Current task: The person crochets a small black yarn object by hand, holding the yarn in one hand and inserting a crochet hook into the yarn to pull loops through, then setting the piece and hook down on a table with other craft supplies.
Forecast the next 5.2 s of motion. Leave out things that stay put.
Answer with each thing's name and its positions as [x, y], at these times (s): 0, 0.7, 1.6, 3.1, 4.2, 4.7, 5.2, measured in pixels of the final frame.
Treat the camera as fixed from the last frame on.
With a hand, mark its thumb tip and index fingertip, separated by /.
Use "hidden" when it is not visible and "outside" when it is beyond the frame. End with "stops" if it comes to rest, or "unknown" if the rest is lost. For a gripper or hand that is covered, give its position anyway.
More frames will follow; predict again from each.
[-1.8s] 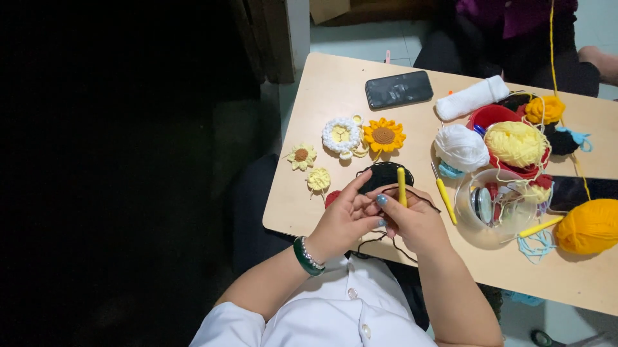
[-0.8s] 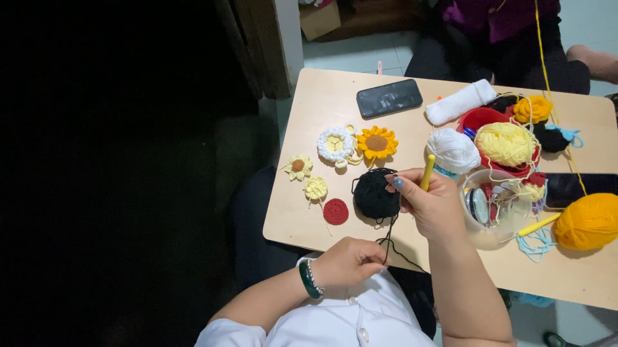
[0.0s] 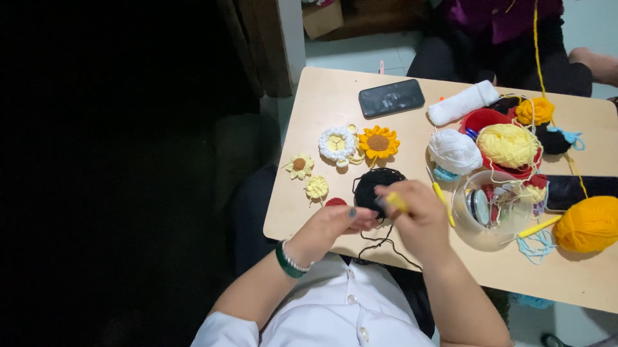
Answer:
yellow crochet hook: [397, 203] [410, 215] [430, 259] [440, 263] [441, 252] [435, 256] [424, 256]
small black yarn crochet piece: [380, 218] [374, 214] [361, 223] [370, 235] [363, 215] [366, 235] [366, 246]
left hand: [357, 209]/[374, 213] [368, 225]/[377, 229] [359, 217]/[370, 207] [365, 245]/[384, 242] [362, 224]/[362, 226] [359, 243]/[378, 243] [360, 256]/[379, 253]
right hand: [383, 201]/[384, 206] [388, 219]/[386, 212] [411, 242]/[394, 234] [436, 264]/[429, 251] [437, 251]/[431, 239] [430, 256]/[423, 243] [424, 255]/[414, 247]

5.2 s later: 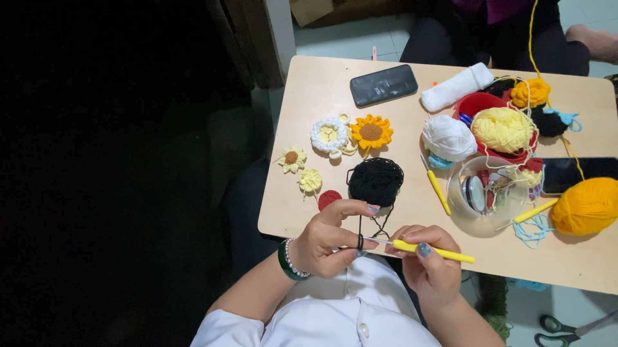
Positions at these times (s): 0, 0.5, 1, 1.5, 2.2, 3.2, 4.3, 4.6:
yellow crochet hook: [418, 249] [402, 269] [426, 281] [416, 252] [412, 242] [408, 248] [420, 266] [421, 264]
small black yarn crochet piece: [360, 242] [356, 243] [358, 248] [363, 249] [368, 230] [362, 226] [357, 231] [365, 234]
left hand: [354, 252]/[373, 249] [357, 253]/[367, 254] [348, 254]/[358, 263] [349, 258]/[365, 263] [362, 235]/[366, 235] [358, 236]/[370, 240] [339, 239]/[343, 247] [351, 251]/[362, 255]
right hand: [419, 248]/[409, 241] [394, 274]/[388, 259] [418, 294]/[398, 275] [426, 254]/[406, 249] [417, 239]/[399, 228] [403, 253]/[396, 237] [412, 274]/[401, 260] [408, 264]/[401, 250]

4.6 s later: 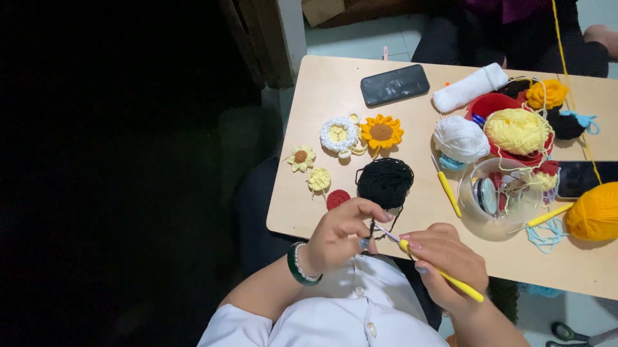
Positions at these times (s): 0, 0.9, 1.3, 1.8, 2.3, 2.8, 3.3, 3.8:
yellow crochet hook: [428, 262] [419, 241] [419, 245] [416, 243] [416, 250] [430, 260] [433, 262] [418, 243]
left hand: [357, 248]/[368, 252] [374, 242]/[380, 245] [369, 242]/[373, 246] [376, 230]/[382, 219] [369, 237]/[381, 236] [361, 245]/[367, 253] [352, 237]/[356, 247] [363, 248]/[373, 253]
right hand: [415, 263]/[408, 248] [435, 236]/[408, 238] [433, 241]/[409, 240] [423, 243]/[408, 226] [415, 254]/[406, 237] [423, 264]/[416, 252] [430, 267]/[418, 256] [429, 244]/[409, 233]

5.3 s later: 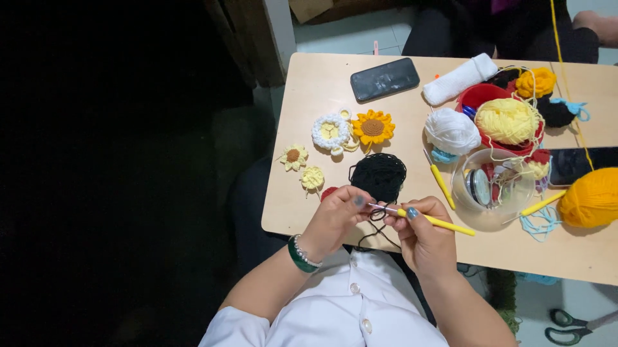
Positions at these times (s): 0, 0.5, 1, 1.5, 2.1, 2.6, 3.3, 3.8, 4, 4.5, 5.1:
yellow crochet hook: [421, 218] [417, 223] [415, 224] [415, 227] [413, 221] [412, 222] [410, 222] [411, 226] [414, 227] [399, 224] [405, 226]
small black yarn crochet piece: [378, 213] [379, 222] [379, 227] [376, 231] [376, 220] [375, 222] [378, 223] [377, 223] [375, 222] [372, 210] [371, 212]
left hand: [364, 197]/[370, 198] [380, 231]/[372, 197] [376, 233]/[382, 208] [377, 236]/[383, 205] [382, 226]/[384, 191] [376, 223]/[377, 190] [377, 222]/[377, 190] [379, 223]/[379, 186] [372, 221]/[379, 189] [366, 211]/[366, 192] [366, 210]/[370, 197]
right hand: [411, 211]/[412, 208] [406, 217]/[406, 213] [395, 223]/[392, 219] [396, 226]/[395, 221] [408, 215]/[406, 213] [410, 213]/[405, 215] [410, 216]/[402, 218] [410, 218]/[398, 218] [412, 219]/[401, 216] [401, 217]/[389, 206] [407, 218]/[391, 213]

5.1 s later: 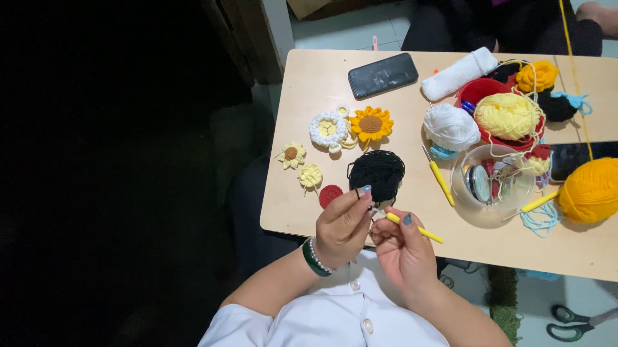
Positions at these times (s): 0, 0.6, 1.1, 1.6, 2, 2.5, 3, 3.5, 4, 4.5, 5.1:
yellow crochet hook: [406, 225] [409, 228] [421, 240] [436, 248] [437, 248] [440, 250] [433, 240] [422, 226] [419, 225] [423, 231] [410, 218]
small black yarn crochet piece: [372, 211] [375, 218] [373, 225] [371, 233] [373, 236] [375, 234] [374, 232] [376, 228] [377, 227] [375, 224] [376, 219]
left hand: [367, 209]/[370, 196] [368, 222]/[370, 192] [372, 234]/[375, 197] [365, 243]/[381, 210] [366, 248]/[386, 217] [367, 245]/[386, 211] [372, 235]/[382, 206] [375, 232]/[378, 190] [379, 238]/[380, 191] [377, 226]/[376, 189] [378, 225]/[366, 176]
right hand: [408, 217]/[392, 211] [413, 227]/[401, 215] [417, 241]/[406, 228] [424, 253]/[410, 245] [425, 252]/[410, 244] [426, 255]/[410, 245] [421, 241]/[406, 233] [418, 223]/[408, 219] [415, 219]/[411, 216] [412, 223]/[408, 223] [408, 212]/[402, 210]

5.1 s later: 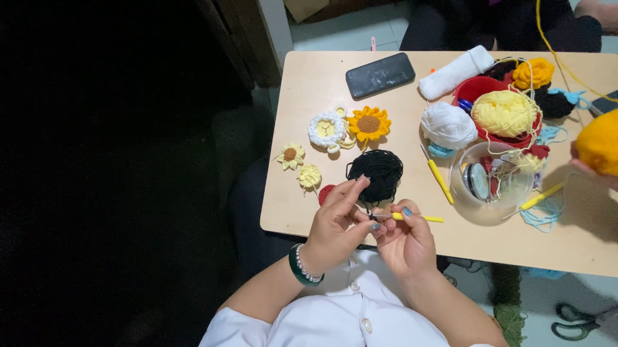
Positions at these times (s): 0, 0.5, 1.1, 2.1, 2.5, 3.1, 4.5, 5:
yellow crochet hook: [407, 217] [422, 219] [421, 216] [412, 212] [409, 208] [417, 208] [424, 200] [425, 201]
small black yarn crochet piece: [373, 219] [380, 234] [383, 233] [381, 224] [378, 214] [377, 212] stops
left hand: [375, 224]/[362, 176] [380, 237]/[379, 188] [382, 230]/[381, 188] [380, 226]/[371, 179] [375, 217]/[361, 174] [372, 213]/[363, 180] [373, 218]/[363, 169] [367, 206]/[356, 166]
right hand: [405, 211]/[399, 209] [417, 213]/[411, 215] [418, 214]/[413, 214] [412, 208]/[408, 207] [411, 203]/[404, 201] [419, 201]/[411, 201] [417, 194]/[411, 195] [419, 195]/[412, 193]

